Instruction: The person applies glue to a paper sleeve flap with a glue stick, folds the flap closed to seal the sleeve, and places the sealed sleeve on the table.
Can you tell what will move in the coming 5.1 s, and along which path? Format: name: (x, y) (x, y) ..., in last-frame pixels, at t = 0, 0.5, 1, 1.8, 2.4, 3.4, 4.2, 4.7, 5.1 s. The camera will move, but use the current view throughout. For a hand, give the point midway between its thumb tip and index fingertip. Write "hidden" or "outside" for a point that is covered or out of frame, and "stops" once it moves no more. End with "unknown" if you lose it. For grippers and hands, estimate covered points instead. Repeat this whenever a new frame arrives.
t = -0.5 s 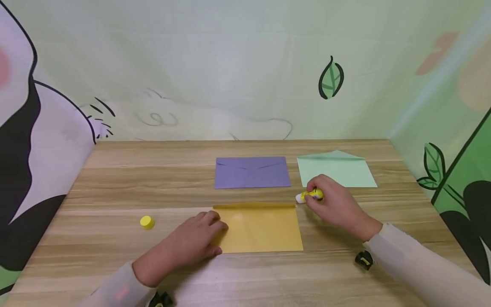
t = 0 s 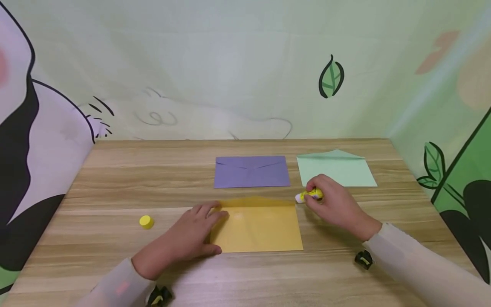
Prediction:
yellow paper envelope: (257, 227) (257, 224) (256, 224) (255, 226) (252, 232) (250, 237) (251, 234) (253, 229) (255, 226)
yellow glue stick: (309, 195) (306, 194) (292, 194) (267, 199) (239, 203) (219, 205) (232, 205) (248, 204) (261, 203)
right hand: (300, 192) (298, 191) (284, 193) (258, 196) (233, 200) (215, 203) (227, 202) (243, 200) (255, 200)

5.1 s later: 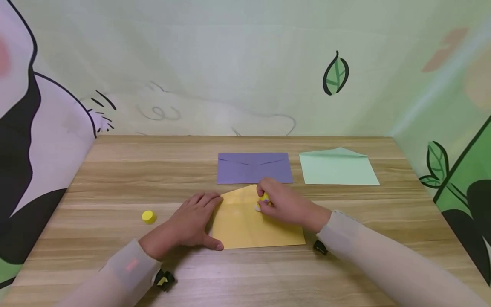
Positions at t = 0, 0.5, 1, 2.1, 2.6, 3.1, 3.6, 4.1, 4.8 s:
yellow paper envelope: (256, 223) (257, 222) (257, 221) (258, 222) (256, 225) (255, 233) (255, 235) (256, 233) (257, 227)
yellow glue stick: (263, 200) (274, 200) (289, 200) (278, 200) (253, 200) (232, 204) (222, 205) (234, 204) (267, 201)
right hand: (257, 197) (268, 197) (280, 197) (270, 197) (247, 198) (229, 200) (219, 202) (230, 201) (262, 198)

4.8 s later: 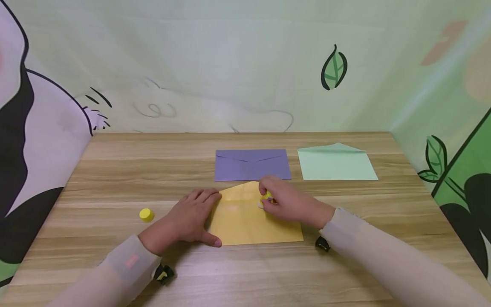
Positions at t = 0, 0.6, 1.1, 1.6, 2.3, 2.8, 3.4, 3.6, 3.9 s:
yellow glue stick: (265, 198) (295, 196) (297, 195) (271, 196) (236, 197) (221, 199) (241, 197) (249, 197) (263, 196)
right hand: (260, 195) (285, 194) (286, 193) (264, 194) (231, 194) (218, 196) (236, 195) (245, 194) (259, 194)

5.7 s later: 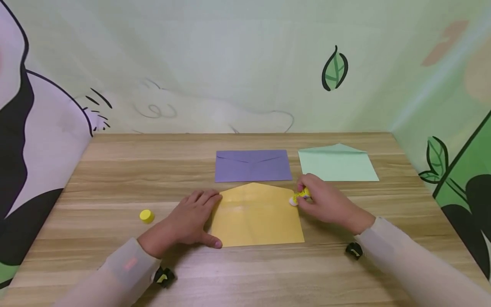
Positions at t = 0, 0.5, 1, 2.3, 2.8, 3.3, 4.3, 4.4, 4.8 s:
yellow glue stick: (301, 195) (302, 196) (305, 200) (310, 194) (311, 188) stops
right hand: (292, 193) (294, 193) (295, 198) (300, 188) (300, 180) stops

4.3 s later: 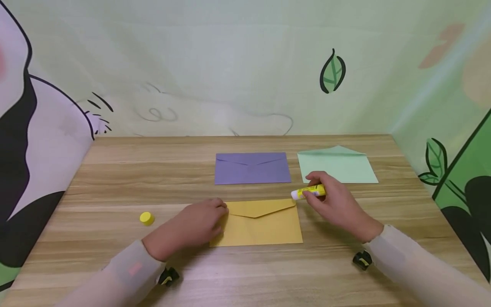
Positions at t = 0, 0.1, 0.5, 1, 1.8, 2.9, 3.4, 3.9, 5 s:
yellow paper envelope: (256, 223) (256, 223) (256, 223) (256, 223) (256, 223) (259, 223) (259, 223) (261, 221) (275, 222)
left hand: (222, 212) (221, 211) (224, 209) (230, 209) (242, 220) (249, 216) (248, 215) (251, 214) (265, 208)

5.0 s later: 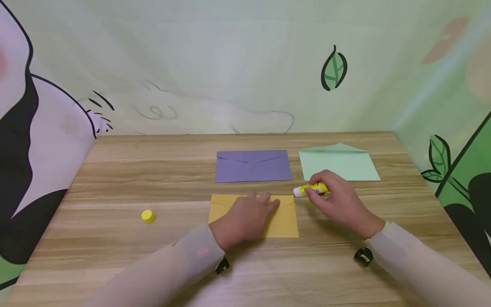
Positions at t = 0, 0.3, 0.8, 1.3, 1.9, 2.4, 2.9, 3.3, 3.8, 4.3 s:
yellow paper envelope: (276, 220) (279, 221) (283, 221) (281, 221) (256, 219) (254, 219) (240, 220) (228, 218) (224, 206) (208, 196)
left hand: (266, 206) (270, 204) (274, 203) (270, 201) (244, 212) (244, 217) (229, 214) (214, 209) (225, 216) (213, 211)

